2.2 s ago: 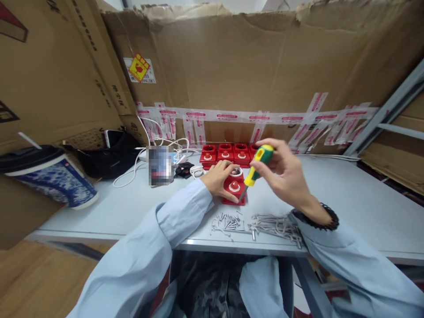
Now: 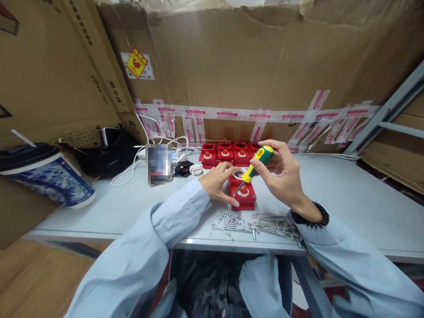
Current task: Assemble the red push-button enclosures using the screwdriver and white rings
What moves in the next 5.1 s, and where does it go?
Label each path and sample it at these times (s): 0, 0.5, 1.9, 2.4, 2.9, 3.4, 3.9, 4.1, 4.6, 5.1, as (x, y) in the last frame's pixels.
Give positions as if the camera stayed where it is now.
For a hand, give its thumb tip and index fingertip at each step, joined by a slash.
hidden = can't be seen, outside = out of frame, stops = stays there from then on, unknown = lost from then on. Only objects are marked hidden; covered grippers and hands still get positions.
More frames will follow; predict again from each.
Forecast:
green and yellow screwdriver: (254, 168) (255, 168) (245, 166) (243, 166) (244, 168) (246, 166) (243, 166) stops
left hand: (238, 207)/(243, 171) (237, 200)/(234, 195) (248, 179)/(239, 169) (247, 179)/(238, 168) (247, 183)/(238, 175) (248, 182)/(238, 173) (246, 180)/(235, 174) (243, 179)/(238, 175) stops
right hand: (251, 164)/(259, 145) (251, 166)/(258, 146) (239, 167)/(245, 147) (238, 167)/(243, 147) (238, 173)/(240, 151) (237, 168)/(245, 150) (235, 169)/(237, 151) (238, 167)/(237, 146) (239, 165)/(239, 148) (237, 169)/(238, 149)

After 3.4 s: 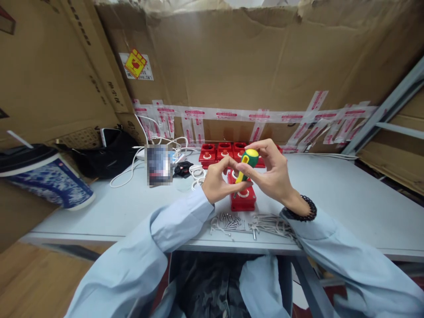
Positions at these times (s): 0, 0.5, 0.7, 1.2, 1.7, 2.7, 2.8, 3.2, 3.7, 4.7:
green and yellow screwdriver: (246, 167) (244, 166) (242, 165) (241, 166) (242, 165) (242, 169) (242, 168) (242, 169) (249, 168) (306, 147)
red push-button enclosure with white ring: (242, 193) (242, 193) (242, 193) (242, 193) (242, 193) (243, 193) (243, 194) (244, 194) (244, 193) (233, 183)
right hand: (238, 168)/(246, 150) (236, 169)/(238, 152) (238, 168)/(237, 147) (240, 166)/(240, 149) (238, 170)/(238, 149) (233, 174)/(242, 155) (234, 174)/(241, 153) (240, 175)/(236, 154) (239, 166)/(254, 158) (305, 130)/(327, 126)

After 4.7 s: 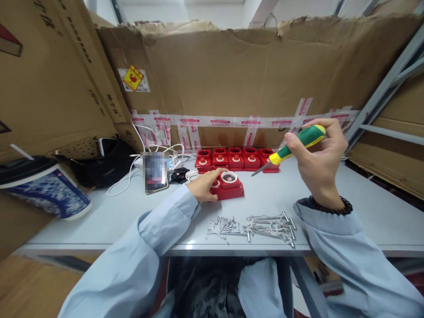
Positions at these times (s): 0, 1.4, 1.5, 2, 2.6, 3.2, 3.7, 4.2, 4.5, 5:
green and yellow screwdriver: (289, 150) (305, 185) (306, 185) (314, 180) (296, 181) (273, 165) (268, 181) (268, 185) (265, 185) (278, 174)
small metal hammer with white string: hidden (272, 218) (272, 218) (275, 210) (275, 203) (272, 203) (264, 208) stops
left hand: (215, 196)/(228, 172) (257, 215)/(252, 213) (256, 215)/(253, 214) (271, 192)/(270, 192) (275, 173)/(277, 170) (245, 173)/(248, 171) (242, 186)/(244, 184) (249, 189)/(249, 189) (253, 191)/(246, 188) (237, 179)/(237, 180)
right hand: (286, 135)/(305, 132) (293, 173)/(299, 165) (293, 173)/(299, 165) (296, 169)/(300, 162) (280, 184)/(280, 185) (262, 169)/(263, 170) (246, 168)/(246, 169) (246, 171)/(246, 167) (246, 170)/(245, 166) (264, 158)/(261, 156)

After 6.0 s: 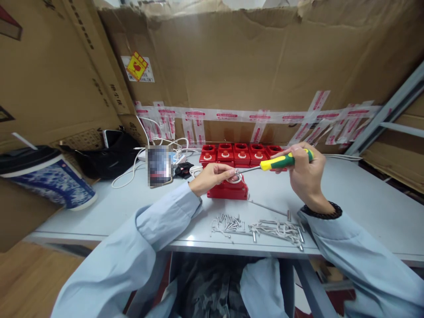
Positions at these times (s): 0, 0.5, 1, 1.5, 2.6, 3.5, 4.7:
green and yellow screwdriver: (276, 163) (278, 170) (282, 162) (273, 176) (268, 181) (269, 179) (266, 188)
left hand: (239, 171)/(239, 176) (237, 169)/(238, 175) (236, 192)/(238, 168) (225, 195)/(229, 173) (225, 198)/(229, 175) (222, 193)/(223, 170) (231, 198)/(242, 200)
right hand: (291, 147)/(287, 154) (291, 157)/(289, 162) (292, 148)/(293, 153) (279, 163)/(279, 167) (272, 170)/(273, 174) (275, 168)/(277, 171) (267, 184)/(277, 185)

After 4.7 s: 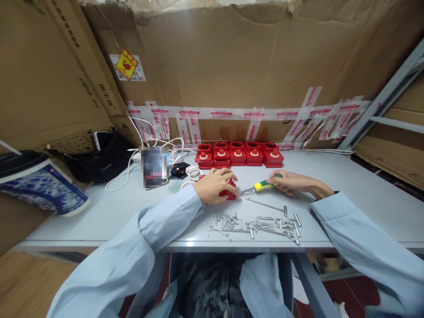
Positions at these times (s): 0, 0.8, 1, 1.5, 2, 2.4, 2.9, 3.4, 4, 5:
left hand: (228, 196)/(239, 197) (230, 200)/(236, 196) (230, 200)/(241, 196) (230, 198)/(233, 198) (237, 198)/(233, 197) stops
right hand: (263, 181)/(273, 182) (265, 181)/(273, 183) (264, 181)/(273, 184) (264, 181)/(274, 186) (268, 183)/(272, 183) (267, 181)/(274, 183) (269, 181)/(276, 185) (267, 178)/(272, 181) (263, 172)/(277, 184) (264, 177)/(278, 188)

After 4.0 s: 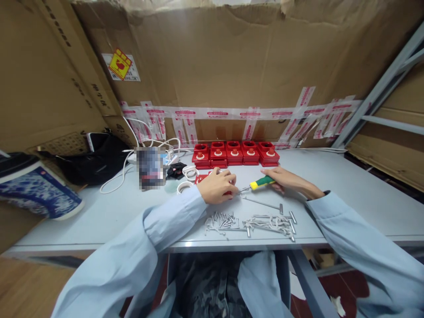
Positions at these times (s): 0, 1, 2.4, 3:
green and yellow screwdriver: (259, 184) (259, 185) (292, 192) (277, 194)
small metal hammer with white string: (264, 204) (264, 204) (264, 204) (256, 200)
left hand: (233, 197)/(230, 196) (233, 196)/(232, 195) (219, 197)/(229, 173) (222, 191)/(233, 167)
right hand: (260, 171)/(273, 183) (260, 176)/(274, 186) (285, 203)/(286, 199) (271, 205)/(275, 202)

